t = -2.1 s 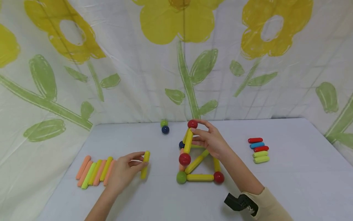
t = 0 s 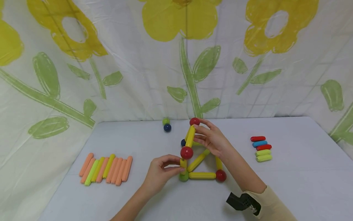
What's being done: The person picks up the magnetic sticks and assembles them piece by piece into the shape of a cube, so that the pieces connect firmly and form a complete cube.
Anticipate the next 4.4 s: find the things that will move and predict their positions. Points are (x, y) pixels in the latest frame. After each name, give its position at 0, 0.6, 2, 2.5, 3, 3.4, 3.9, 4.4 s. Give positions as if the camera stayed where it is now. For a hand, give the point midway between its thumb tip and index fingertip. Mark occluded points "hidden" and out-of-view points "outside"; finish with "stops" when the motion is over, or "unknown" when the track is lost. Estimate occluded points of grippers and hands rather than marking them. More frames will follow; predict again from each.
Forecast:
short red magnetic stick: (258, 139) (258, 139) (258, 139) (258, 139) (258, 139) (258, 139) (254, 135) (229, 128)
red magnetic ball: (195, 122) (191, 123) (187, 123) stops
left hand: (182, 166) (180, 162) (183, 158) stops
right hand: (194, 122) (191, 123) (187, 124) (191, 125) (219, 119) (251, 129) (250, 137) (223, 130)

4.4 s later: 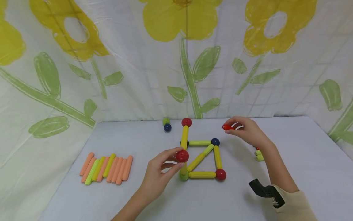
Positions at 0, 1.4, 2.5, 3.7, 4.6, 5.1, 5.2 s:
short red magnetic stick: (229, 127) (191, 152) stops
long peach magnetic stick: (127, 168) (127, 168) (127, 168) (139, 157) (180, 145) (182, 150) (182, 150)
left hand: (181, 157) (180, 157) (127, 153) (139, 152) (178, 142) stops
right hand: (223, 130) (186, 154) (187, 154) (187, 154) (190, 151) stops

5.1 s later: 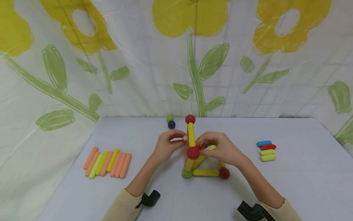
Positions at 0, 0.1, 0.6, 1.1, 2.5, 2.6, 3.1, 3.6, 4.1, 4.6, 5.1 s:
long yellow magnetic stick: (190, 165) (190, 165) (190, 165) (190, 165) (185, 164) (184, 164) (179, 163) (179, 163) (179, 163) (180, 165) (182, 166)
short red magnetic stick: (198, 148) (198, 148) (197, 148) (198, 148) (190, 149) (189, 149) (183, 150) stops
long peach magnetic stick: (186, 147) (187, 148) (187, 152) (186, 153) (190, 155) stops
red magnetic ball: (193, 153) (193, 153) (194, 153) (194, 153) (179, 152) (177, 152) (168, 150) (168, 149) (168, 149) (170, 149) (173, 151)
long yellow magnetic stick: (191, 134) (191, 134) (192, 135) (191, 135) (186, 134) (186, 135) (183, 136) stops
left hand: (184, 140) (185, 140) (186, 143) (185, 144) (179, 152) (178, 153) (174, 151) (174, 146) (175, 146) stops
right hand: (195, 149) (195, 149) (195, 149) (195, 149) (210, 138) (211, 139) (214, 143) (203, 141) (189, 146) stops

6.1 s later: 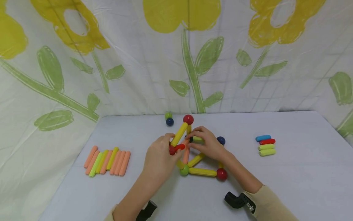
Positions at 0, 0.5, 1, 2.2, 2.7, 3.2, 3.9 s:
short red magnetic stick: (179, 147) (179, 147) (178, 147) (181, 149) (181, 149) (183, 150) (188, 149)
red magnetic ball: (188, 120) (188, 120) (188, 120) (192, 122) (192, 122) (192, 122) (199, 126)
long yellow magnetic stick: (179, 134) (179, 134) (179, 134) (181, 135) (181, 136) (181, 136) (187, 138)
left hand: (175, 146) (175, 146) (175, 146) (175, 147) (171, 149) (172, 150) (177, 153)
right hand: (185, 143) (182, 145) (183, 144) (185, 144) (181, 150) (186, 152) (193, 151)

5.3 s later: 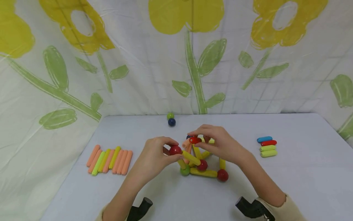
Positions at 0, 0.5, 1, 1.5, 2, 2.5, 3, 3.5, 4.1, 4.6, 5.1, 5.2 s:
short red magnetic stick: (195, 140) (185, 143) (183, 141) (183, 142) (183, 142) (183, 142) (181, 142) (182, 142) (182, 142) (180, 145) (178, 149) (177, 147)
red magnetic ball: (202, 165) (202, 165) (202, 164) (210, 150) (213, 131) (208, 119) (205, 118) stops
long yellow magnetic stick: (191, 158) (191, 158) (191, 158) (194, 154) (198, 134) (195, 124) stops
long yellow magnetic stick: (197, 152) (197, 152) (197, 150) (198, 143) (200, 137) (198, 129) (196, 130) stops
right hand: (190, 143) (184, 144) (194, 167) (202, 156) (204, 134) (201, 121) (198, 122) (197, 123) (195, 126) stops

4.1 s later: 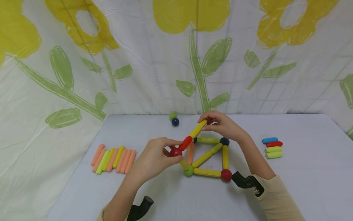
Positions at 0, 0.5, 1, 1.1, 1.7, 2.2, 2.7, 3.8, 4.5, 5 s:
short red magnetic stick: (186, 143) (184, 145) (181, 149) (181, 148) (182, 147) (183, 148) (183, 148) hidden hidden hidden
red magnetic ball: (176, 153) (175, 154) (173, 153) (173, 152) (175, 151) (177, 152) (177, 153) (179, 154) (188, 154) (189, 155)
red magnetic ball: (208, 120) (211, 119) (209, 119) (209, 119) (208, 120) (207, 121) (200, 124) (194, 121) (191, 120) (191, 120)
long yellow magnetic stick: (198, 129) (200, 126) (198, 126) (197, 126) (197, 128) (195, 130) (189, 135) (187, 136) (189, 136) (190, 136)
right hand: (199, 126) (200, 124) (199, 124) (198, 124) (198, 125) (196, 127) (189, 132) (191, 120) (188, 118) (196, 120)

